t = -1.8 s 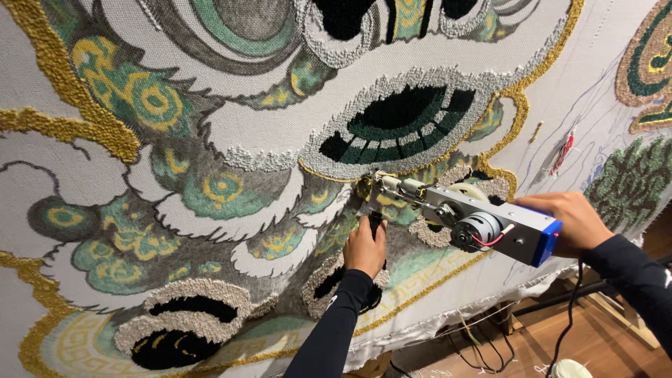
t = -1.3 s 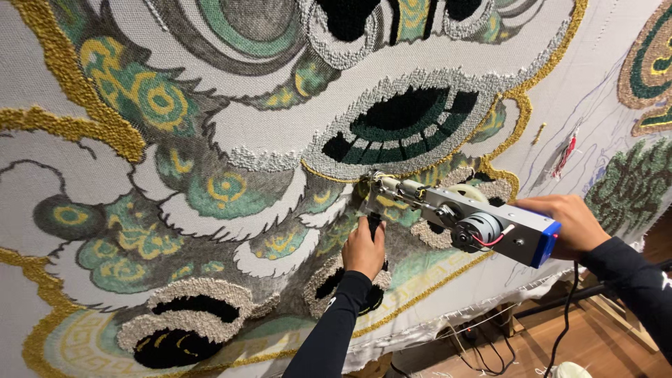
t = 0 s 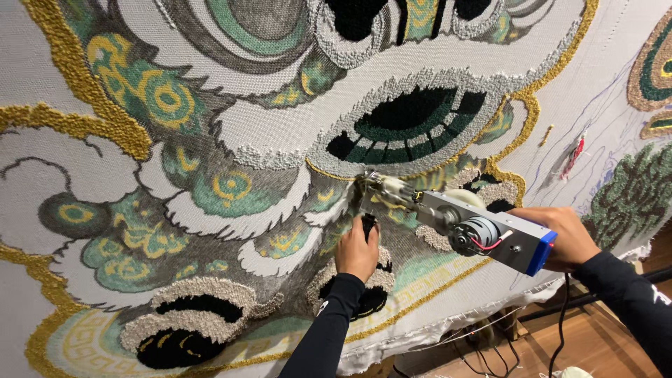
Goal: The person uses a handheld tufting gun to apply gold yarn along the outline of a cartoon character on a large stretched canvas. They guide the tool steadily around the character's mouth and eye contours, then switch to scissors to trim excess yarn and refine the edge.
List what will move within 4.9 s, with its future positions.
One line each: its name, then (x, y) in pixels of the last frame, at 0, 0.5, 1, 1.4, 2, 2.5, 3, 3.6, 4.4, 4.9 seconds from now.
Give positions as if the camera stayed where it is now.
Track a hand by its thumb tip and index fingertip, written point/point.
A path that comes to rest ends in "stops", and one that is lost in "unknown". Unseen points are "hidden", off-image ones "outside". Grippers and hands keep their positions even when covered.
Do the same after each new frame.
silver and blue tufting gun: (469, 227) (466, 229) (465, 228) (461, 227) (456, 229) (450, 230) (445, 230) (444, 228) (435, 225) (427, 225)
left hand: (374, 228)/(361, 219) (369, 228)/(353, 219) (367, 227)/(355, 223) (363, 227)/(349, 219) (359, 226)/(347, 224) (351, 226)/(336, 221) (346, 225)/(330, 216) (342, 226)/(326, 218) (333, 223)/(317, 214) (324, 222)/(311, 222)
right hand: (510, 243)/(508, 215) (504, 247)/(501, 221) (501, 245)/(500, 218) (498, 246)/(496, 219) (492, 250)/(492, 225) (486, 256)/(486, 231) (486, 255)/(485, 234) (484, 256)/(482, 226) (478, 257)/(477, 224) (467, 262)/(465, 233)

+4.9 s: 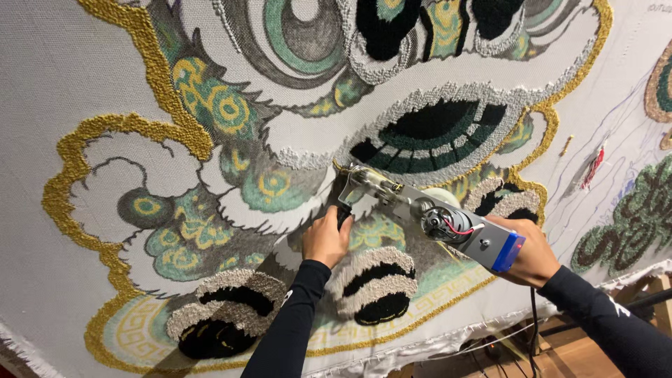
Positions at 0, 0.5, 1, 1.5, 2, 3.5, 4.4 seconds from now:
silver and blue tufting gun: (443, 220) (442, 222) (439, 220) (437, 218) (436, 216) (489, 206) (648, 298)
left hand: (349, 218)/(338, 219) (346, 215)/(331, 218) (342, 214)/(326, 215) (338, 212)/(322, 212) (336, 210)/(320, 212) (402, 225)/(408, 216) (545, 290)/(542, 289)
right hand: (481, 253)/(479, 228) (471, 261)/(469, 235) (464, 263)/(466, 245) (461, 262)/(462, 248) (459, 261)/(460, 242) (516, 252)/(516, 247) outside/(636, 319)

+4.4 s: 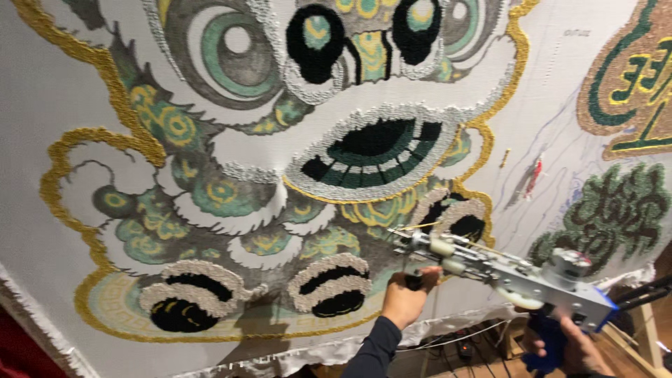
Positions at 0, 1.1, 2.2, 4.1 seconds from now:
silver and blue tufting gun: (525, 286) (549, 298) (508, 282) (349, 254)
gold yarn strand: outside outside outside (607, 12)
left hand: (434, 274)/(436, 275) (459, 298)/(451, 296) (426, 292)/(419, 295) (293, 264)/(299, 264)
right hand: (561, 313)/(532, 307) (579, 315)/(571, 310) (538, 291)/(527, 300) outside

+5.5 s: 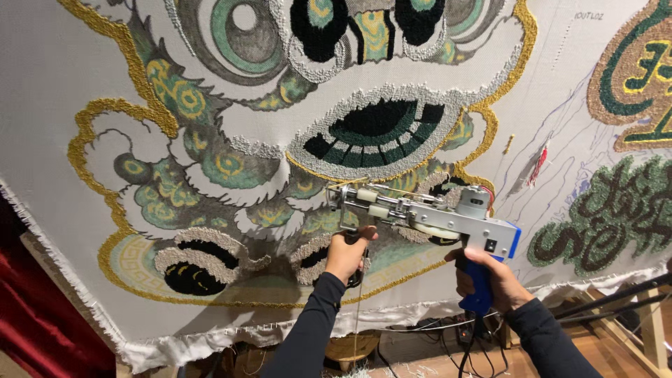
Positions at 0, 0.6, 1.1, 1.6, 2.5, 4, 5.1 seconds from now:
silver and blue tufting gun: (446, 223) (491, 241) (474, 237) (467, 233) (444, 206) (498, 242) (438, 245)
left hand: (371, 231)/(374, 232) (417, 240)/(413, 244) (411, 227)/(409, 230) (406, 221)/(404, 223) (381, 202)/(377, 206) (420, 226)/(425, 229) (378, 224)/(369, 230)
right hand: (470, 252)/(448, 259) (510, 283)/(510, 268) (510, 262)/(505, 232) (503, 254)/(497, 222) (482, 218)/(470, 187) (513, 287)/(518, 277) (429, 285)/(419, 274)

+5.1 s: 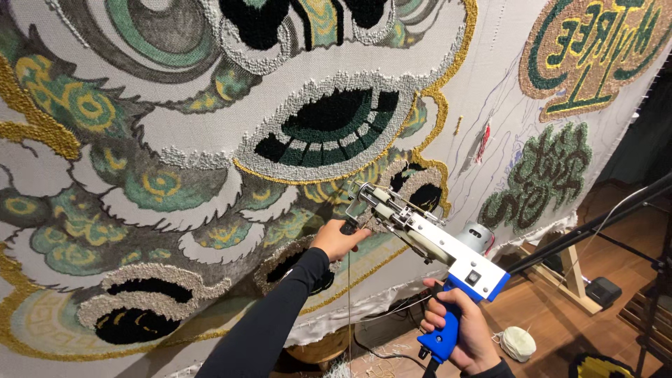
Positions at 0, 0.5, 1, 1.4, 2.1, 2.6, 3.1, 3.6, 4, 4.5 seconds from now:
silver and blue tufting gun: (441, 247) (433, 240) (418, 229) (402, 221) (402, 219) (405, 219) (410, 218) (414, 216) (417, 215) (420, 213)
left hand: (368, 231)/(356, 240) (362, 227)/(351, 236) (350, 218)/(340, 226) (334, 205)/(321, 204) (334, 201)/(325, 201) (337, 199)/(326, 201) (342, 197)/(331, 198) (345, 195)/(333, 195) (346, 195)/(335, 197) (350, 192)/(338, 193)
right hand: (443, 295)/(425, 283) (435, 288)/(418, 277) (410, 270)/(397, 262) (388, 257)/(381, 253) (388, 251)/(383, 250) (392, 252)/(386, 250) (397, 250)/(392, 249) (401, 248)/(395, 247) (403, 248)/(397, 247) (406, 247)/(401, 245)

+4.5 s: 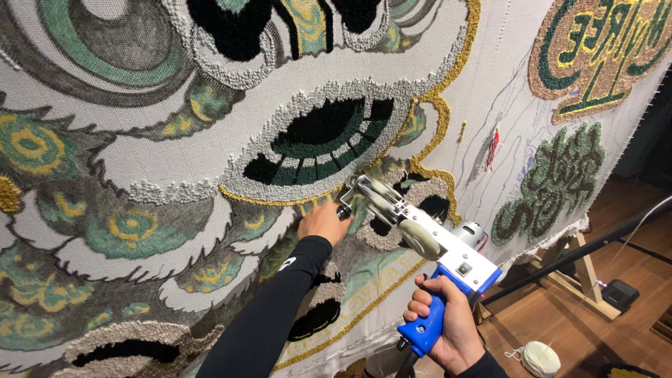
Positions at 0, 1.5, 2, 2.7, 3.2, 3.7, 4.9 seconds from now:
silver and blue tufting gun: (438, 239) (449, 232) (454, 228) (457, 222) (460, 219) (467, 217) (478, 209)
left hand: (353, 218)/(339, 219) (362, 210)/(350, 215) (367, 207)/(353, 210) (372, 201)/(359, 207) (376, 199)/(363, 205) (381, 196)/(369, 204) (392, 189)/(379, 200)
right hand: (428, 282)/(420, 281) (439, 274)/(432, 272) (445, 271)/(437, 269) (451, 264)/(442, 261) (455, 262)/(447, 259) (461, 260)/(451, 257) (476, 252)/(464, 250)

